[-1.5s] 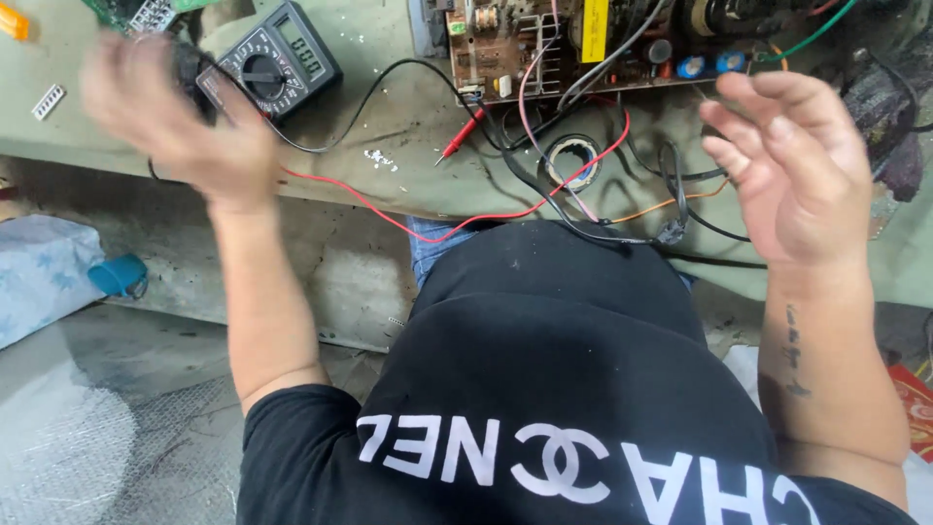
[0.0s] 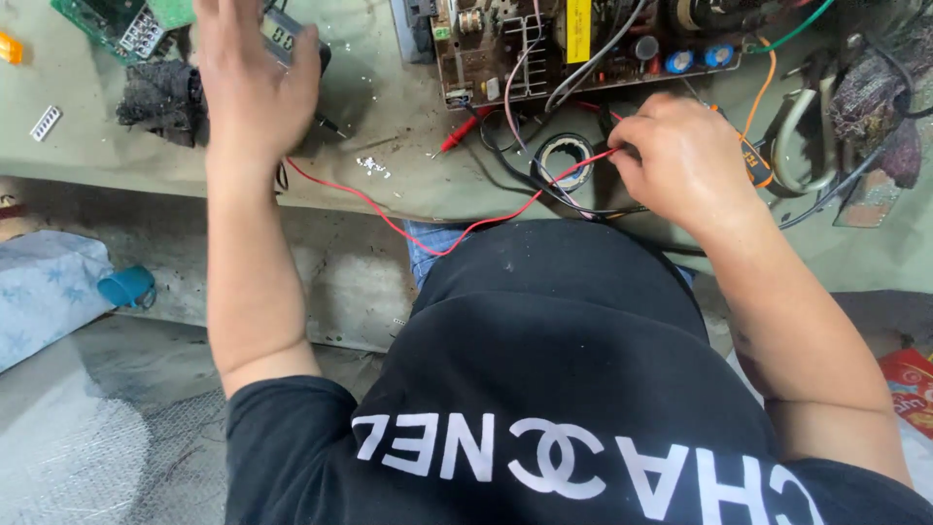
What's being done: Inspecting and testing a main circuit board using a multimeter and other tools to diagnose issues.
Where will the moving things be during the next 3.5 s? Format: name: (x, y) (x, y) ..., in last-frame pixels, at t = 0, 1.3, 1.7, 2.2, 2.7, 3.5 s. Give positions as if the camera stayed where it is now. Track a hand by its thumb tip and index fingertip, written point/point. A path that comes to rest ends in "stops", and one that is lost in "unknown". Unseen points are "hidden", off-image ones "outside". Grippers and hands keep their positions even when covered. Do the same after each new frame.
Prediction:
black digital multimeter: (289, 51) (272, 85) stops
red test probe with lead: (465, 130) (593, 103) (595, 116) (601, 118) (597, 117) (584, 118)
orange and black screwdriver: (749, 155) (728, 137) (769, 166) (854, 150) outside outside
left hand: (307, 28)/outside (641, 203)/(633, 206) (652, 243)/(621, 239) (606, 218)/(588, 229) (600, 220)/(595, 218) (585, 229)/(581, 226)
right hand: (617, 153)/(617, 147) (747, 147)/(757, 112) (784, 195)/(789, 155) outside (760, 147)/(764, 111) (632, 137)/(620, 116)

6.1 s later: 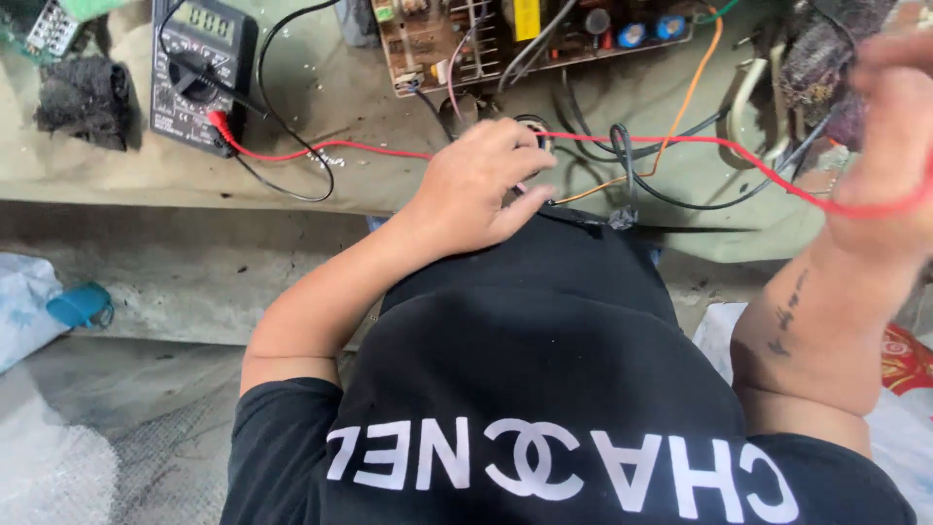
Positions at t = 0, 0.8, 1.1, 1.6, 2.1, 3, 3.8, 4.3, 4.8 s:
red test probe with lead: (875, 73) (582, 123) (551, 115) (521, 144) (409, 175) (535, 273) (525, 223) (519, 197) (480, 238)
black test probe with lead: (216, 83) (216, 83) (216, 83) (216, 83) (216, 83) (216, 83) (260, 117) (327, 129) (370, 151)
left hand: (551, 186)/(547, 169) (443, 190)/(449, 172) (464, 168)/(474, 149) (489, 169)/(491, 160) (366, 200)/(379, 198) (478, 238)/(483, 230) (168, 116)/(187, 106) (293, 242)/(328, 237) (189, 196)/(200, 199)
right hand: (891, 77)/(854, 68) (616, 102)/(609, 97) (579, 97)/(581, 85) (543, 136)/(533, 122) (674, 116)/(676, 101) (500, 318)/(496, 258) unknown

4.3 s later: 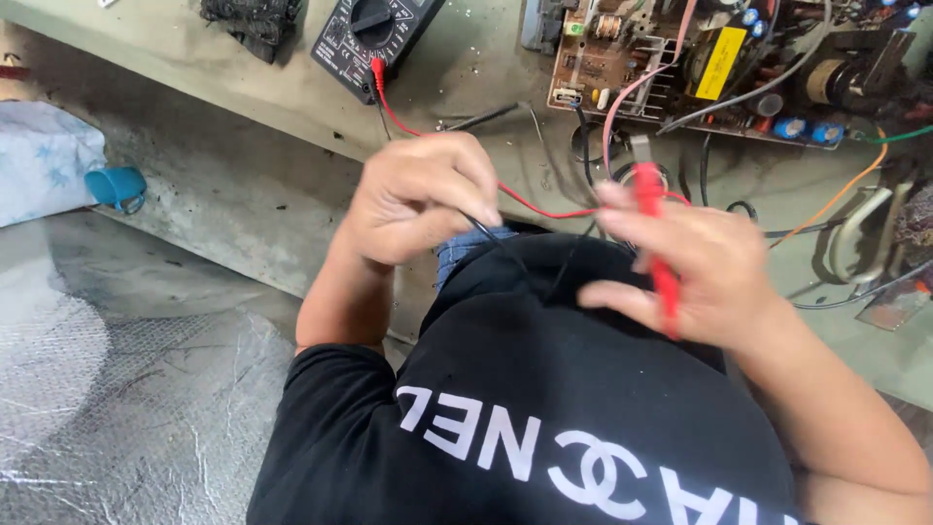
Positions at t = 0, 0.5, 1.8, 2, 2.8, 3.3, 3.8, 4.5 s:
red test probe with lead: (656, 241) (596, 264) (702, 276) (886, 235) (738, 194) (786, 170) (860, 164) outside
black test probe with lead: (484, 117) (502, 147) (599, 128) (556, 106) (534, 76) (592, 69) outside (466, 57)
left hand: (469, 211)/(493, 218) (376, 136)/(386, 143) (628, 150)/(644, 127) (621, 95)/(617, 87) (586, 43)/(576, 50) (644, 42)/(636, 49) outside (538, 42)/(538, 18)
right hand: (587, 297)/(611, 219) (559, 281)/(554, 255) (668, 282)/(653, 261) (861, 270)/(804, 207) (725, 173)/(733, 170) (781, 145)/(786, 150) outside (893, 154)/outside

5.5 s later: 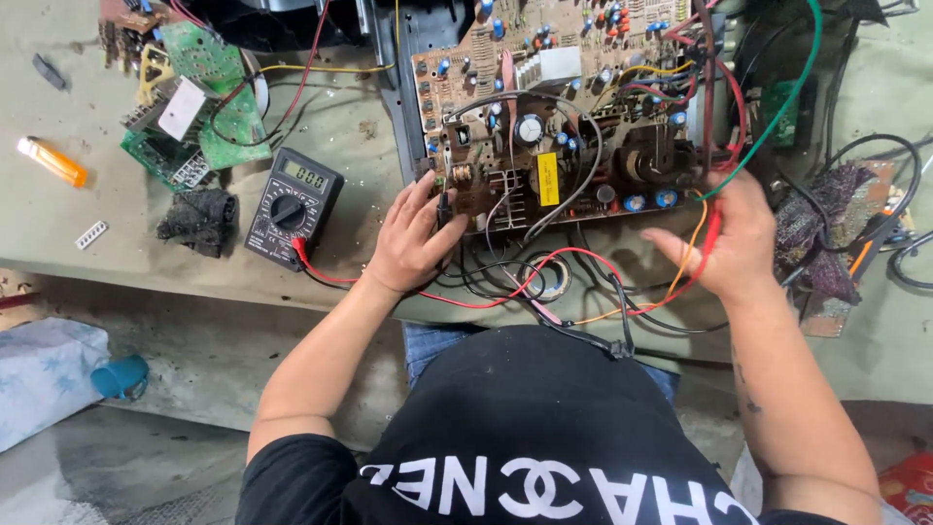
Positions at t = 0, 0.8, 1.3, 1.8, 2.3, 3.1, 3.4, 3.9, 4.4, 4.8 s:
red test probe with lead: (714, 226) (586, 276) (510, 202) (512, 175) (505, 192) (508, 198) (507, 196) (494, 221) stops
black test probe with lead: (442, 219) (444, 206) (422, 190) (402, 159) (392, 176) (397, 180) (397, 179) (406, 199) stops
large brown main circuit board: (557, 109) (551, 135) stops
left hand: (456, 221)/(463, 219) (454, 212)/(443, 207) (431, 190)/(433, 178) (407, 153)/(412, 157) (412, 158)/(404, 174) (416, 163)/(408, 177) (416, 162)/(407, 177) (434, 180)/(417, 190) stops
right hand: (650, 230)/(700, 171) (583, 267)/(566, 255) (487, 183)/(493, 182) (485, 163)/(496, 166) (486, 178)/(493, 185) (492, 179)/(501, 193) (490, 179)/(498, 195) (475, 211)/(492, 216) (476, 206)/(491, 217) (472, 204)/(486, 216)

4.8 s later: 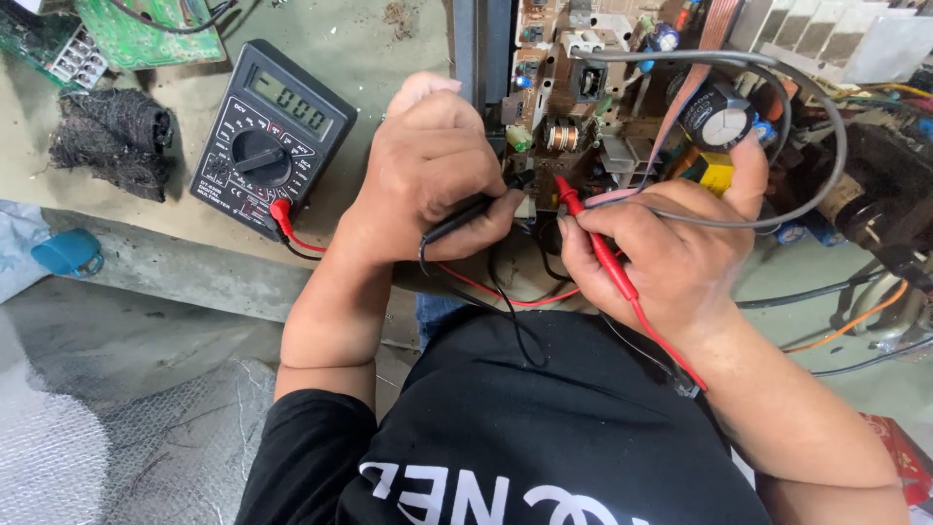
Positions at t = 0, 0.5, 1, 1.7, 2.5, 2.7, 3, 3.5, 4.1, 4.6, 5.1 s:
black test probe with lead: (466, 216) (472, 220) (474, 226) (482, 225) (486, 208) stops
left hand: (519, 182)/(483, 199) (516, 176)/(480, 201) (517, 179)/(478, 200) (535, 184)/(490, 201) (517, 192)/(518, 197) (518, 193)/(519, 201) stops
right hand: (566, 203)/(586, 230) (560, 201)/(580, 226) (564, 201)/(586, 227) (567, 201)/(585, 227) (582, 209)/(601, 227) stops

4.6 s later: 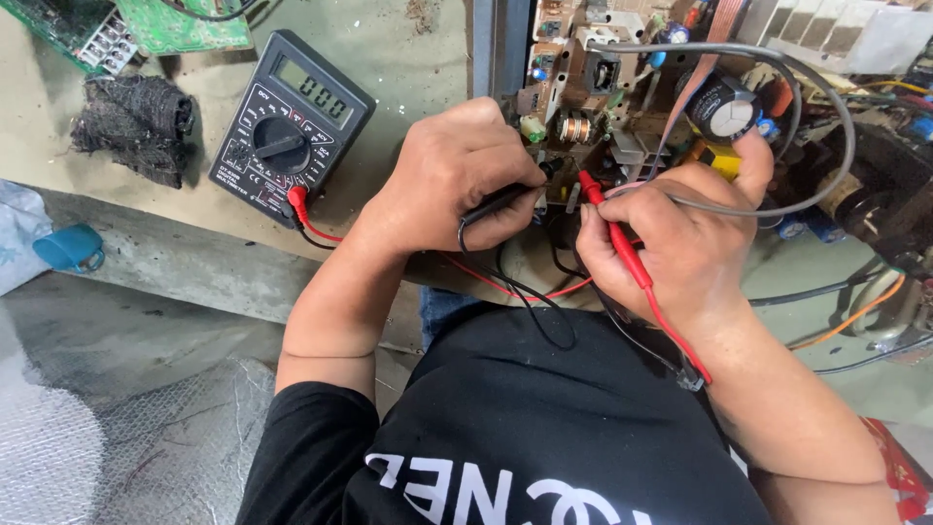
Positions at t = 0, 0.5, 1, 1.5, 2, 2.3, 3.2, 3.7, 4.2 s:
red test probe with lead: (615, 229) (616, 229) (648, 234) (655, 220) (694, 210) (696, 237) (711, 123) (698, 120) (692, 123)
black test probe with lead: (503, 197) (504, 195) (527, 192) (547, 199) (540, 192) stops
left hand: (529, 174)/(530, 188) (532, 180)/(531, 190) (557, 175)/(553, 177) (565, 183)/(561, 188) (556, 172)/(548, 187) (556, 176)/(547, 183) (559, 174)/(551, 180) stops
right hand: (589, 194)/(611, 219) (590, 195)/(614, 221) (628, 205)/(649, 223) (623, 180)/(653, 198) (644, 190)/(677, 203) (673, 249)/(690, 236) (680, 108)/(684, 105) (663, 110)/(680, 100) (657, 110)/(668, 109)

